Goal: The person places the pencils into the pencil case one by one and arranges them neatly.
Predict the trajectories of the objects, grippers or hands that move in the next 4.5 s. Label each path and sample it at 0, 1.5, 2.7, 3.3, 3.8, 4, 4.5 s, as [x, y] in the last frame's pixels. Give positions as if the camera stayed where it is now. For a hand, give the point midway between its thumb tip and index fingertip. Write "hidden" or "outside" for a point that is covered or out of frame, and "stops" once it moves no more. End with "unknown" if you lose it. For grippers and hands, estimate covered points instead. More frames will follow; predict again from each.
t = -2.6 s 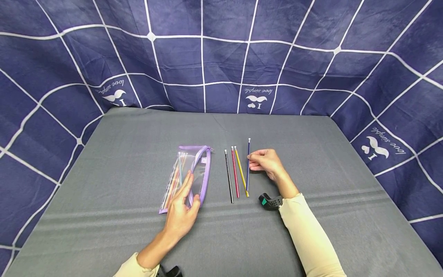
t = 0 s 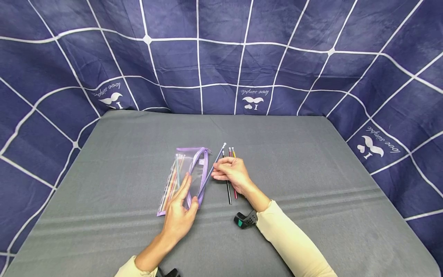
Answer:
right hand: [211, 167] [192, 175] [211, 160] [230, 152] [235, 160] [235, 164] [235, 169]

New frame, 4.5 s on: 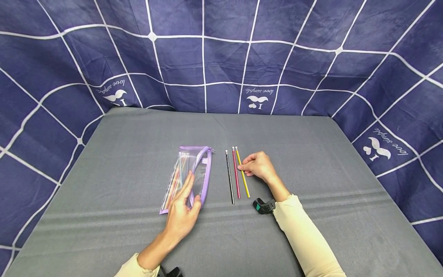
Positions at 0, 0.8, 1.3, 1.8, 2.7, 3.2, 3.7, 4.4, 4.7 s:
yellow pencil: [242, 172] [244, 171] [244, 168] [238, 166] [219, 166] [207, 171] hidden hidden hidden
right hand: [238, 169] [241, 167] [242, 163] [237, 161] [218, 163] [204, 171] [196, 175] [199, 172] [203, 170]

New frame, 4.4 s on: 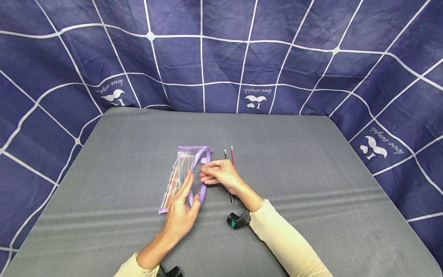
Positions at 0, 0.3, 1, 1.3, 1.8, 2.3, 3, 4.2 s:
right hand: [198, 171] [201, 170] [207, 168] [214, 164] [229, 157] [232, 163] [232, 166] [234, 160]

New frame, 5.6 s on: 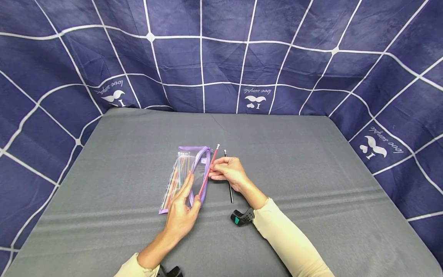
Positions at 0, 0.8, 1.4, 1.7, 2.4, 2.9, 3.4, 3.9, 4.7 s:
right hand: [208, 168] [193, 179] [202, 170] [206, 168] [219, 165] [222, 170] stops

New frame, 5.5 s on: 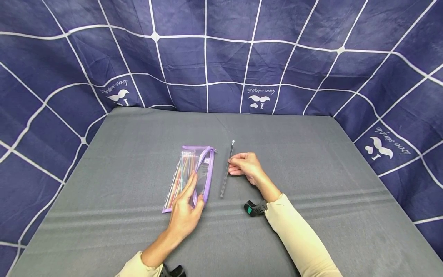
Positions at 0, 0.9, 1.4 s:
black pencil: [228, 169] [211, 170] [204, 174]
right hand: [227, 163] [210, 167] [200, 173]

